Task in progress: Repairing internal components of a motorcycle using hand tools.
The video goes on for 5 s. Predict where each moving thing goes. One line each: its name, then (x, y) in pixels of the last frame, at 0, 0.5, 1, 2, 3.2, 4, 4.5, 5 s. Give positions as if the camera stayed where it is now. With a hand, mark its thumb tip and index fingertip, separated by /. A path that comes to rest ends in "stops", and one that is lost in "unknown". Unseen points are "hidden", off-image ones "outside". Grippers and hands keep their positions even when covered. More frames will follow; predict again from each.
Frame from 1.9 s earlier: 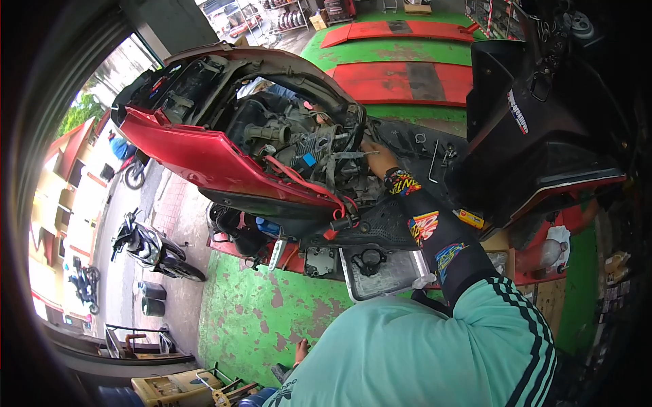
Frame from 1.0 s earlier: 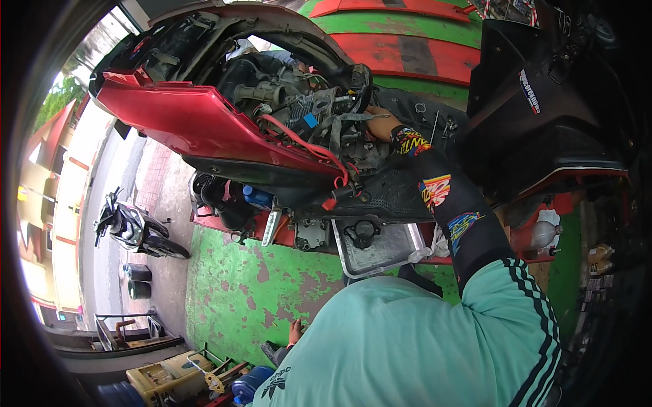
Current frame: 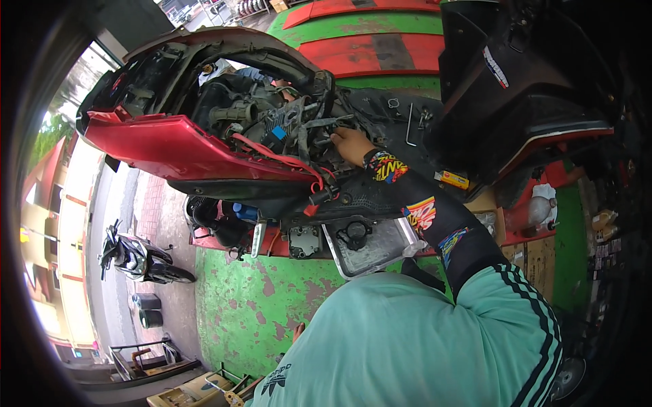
left hand: (304, 317)/(301, 314) (292, 295)/(291, 291) (309, 318)/(303, 311) (316, 326)/(314, 324) (316, 324)/(316, 325) (315, 325)/(310, 325) (307, 311)/(300, 308) (305, 314)/(298, 312)
right hand: (333, 135)/(334, 136) (324, 131)/(326, 122) (321, 127)/(321, 128) (332, 113)/(326, 112) (334, 104)/(331, 107) (408, 141)/(417, 139) (413, 138)/(420, 139) (424, 107)/(430, 111)

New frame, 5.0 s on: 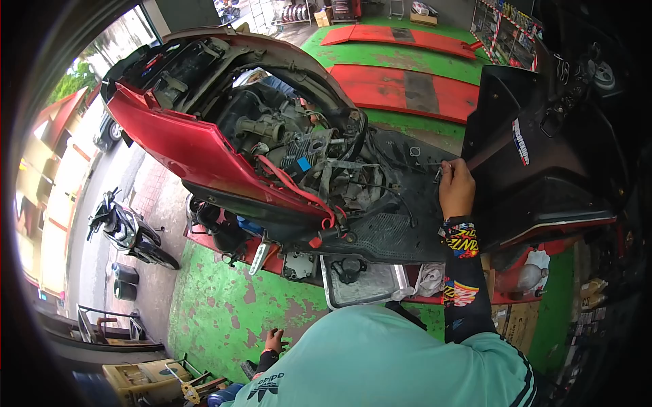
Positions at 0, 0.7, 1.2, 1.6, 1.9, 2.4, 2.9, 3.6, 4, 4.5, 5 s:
L-shaped hex key: (439, 172) (376, 133) (374, 132) (375, 129) (375, 131) stops
left hand: (282, 330)/(276, 326) (291, 347)/(285, 345) (288, 338)/(281, 335) stops
right hand: (446, 163)/(451, 168) (397, 130)/(392, 136) (394, 129)/(389, 132) (396, 123)/(381, 118) (398, 128)/(383, 122) (397, 127)/(382, 129) (396, 128)/(380, 126) (397, 124)/(379, 128) (399, 125)/(383, 125) (399, 127)/(382, 129) (396, 122)/(383, 131)

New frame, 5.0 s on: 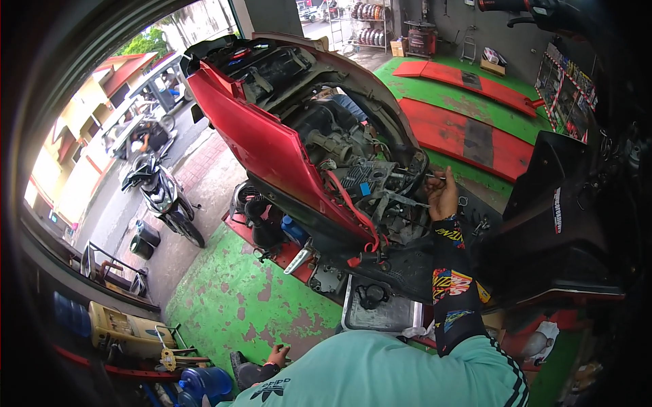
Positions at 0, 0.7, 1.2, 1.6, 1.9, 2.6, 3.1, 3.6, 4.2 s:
L-shaped hex key: (428, 175) (439, 190) (427, 195) (424, 190) (423, 188) stops
left hand: (290, 347)/(282, 343) (269, 257)/(270, 243) (277, 273)/(275, 263) (281, 277)/(277, 267) (280, 279)/(281, 271) (283, 274)/(278, 266) (289, 268)/(292, 260) (306, 264)/(303, 254) (310, 261)/(306, 250)
right hand: (452, 169)/(439, 175) (469, 192)/(453, 196) (452, 200)/(436, 206) (447, 192)/(433, 199) (445, 191)/(431, 198) (445, 194)/(433, 188) (448, 192)/(432, 190) (448, 194)/(438, 187) (450, 188)/(439, 185)

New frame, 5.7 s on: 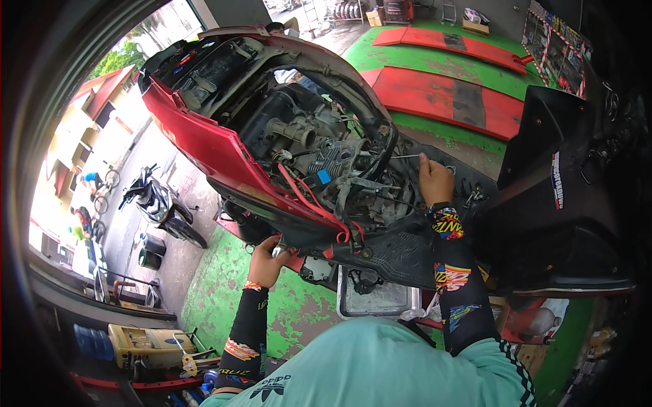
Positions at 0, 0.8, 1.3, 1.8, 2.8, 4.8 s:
L-shaped hex key: (409, 156) (408, 159) (443, 196) (442, 206) (444, 208) hidden
left hand: (289, 253)/(288, 244) (290, 249)/(290, 244) (292, 248)/(291, 243) (293, 250)/(293, 241) (272, 233)/(262, 214) (601, 310)/(605, 299)
right hand: (424, 157)/(425, 171) (425, 160)/(418, 163) (453, 215)/(455, 209) (448, 240)/(449, 231) (423, 399)/(431, 402) (562, 399)/(561, 398)

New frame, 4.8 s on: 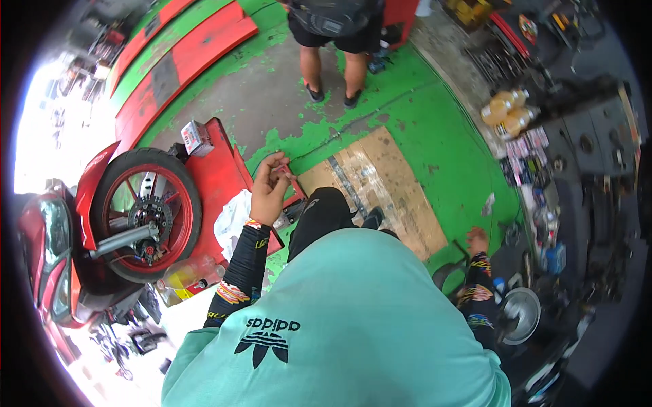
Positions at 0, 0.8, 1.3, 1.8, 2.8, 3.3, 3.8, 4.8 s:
red tool chest drawer: hidden (299, 1) (299, 1) (299, 1) outside outside stops
left hand: (286, 176)/(282, 155) (187, 93)/(180, 87) (172, 78)/(166, 78) (177, 63)/(175, 63) outside outside outside outside
right hand: (472, 231)/(472, 228) (247, 63)/(247, 64) (241, 16)/(242, 19) outside outside/(280, 0) outside outside (285, 7)/(284, 11)

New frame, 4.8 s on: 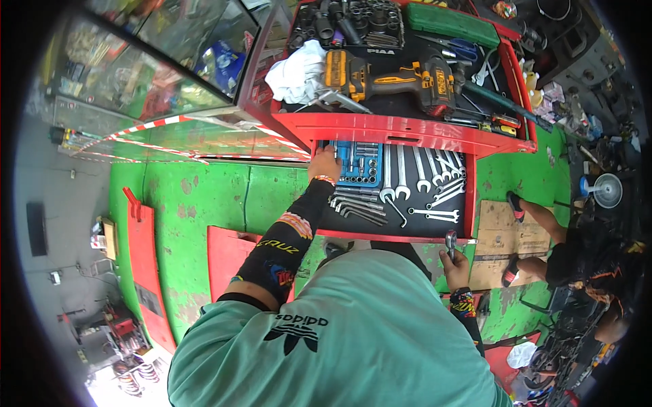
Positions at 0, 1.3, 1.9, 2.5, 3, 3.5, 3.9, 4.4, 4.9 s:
red tool chest drawer: (393, 190) (393, 190) (393, 190) (410, 177) (450, 193) hidden hidden hidden hidden
chrome ratchet wrench: (451, 242) (462, 234) (465, 226) (450, 198) (498, 215) (571, 298) (586, 308) (598, 312) (582, 344)
chrome deep socket: hidden hidden hidden hidden (488, 211) (583, 275) (596, 287) (608, 294) (592, 335)
chrome socket extension bar: hidden hidden hidden hidden hidden (577, 283) (591, 294) (602, 303) (588, 342)
left hand: (337, 160)/(330, 152) (331, 157)/(333, 147) (353, 184)/(351, 173) (349, 153)/(344, 147) (485, 210)/(491, 207) (590, 270)/(588, 270) (591, 294)/(596, 291) (602, 302)/(607, 299) (588, 338)/(592, 338)
right hand: (441, 254)/(442, 257) (457, 243)/(459, 248) (458, 231)/(461, 243) (451, 212)/(452, 213) (495, 229)/(491, 223) (572, 299)/(568, 294) (587, 309)/(584, 303) (599, 314)/(595, 309) (584, 342)/(582, 339)

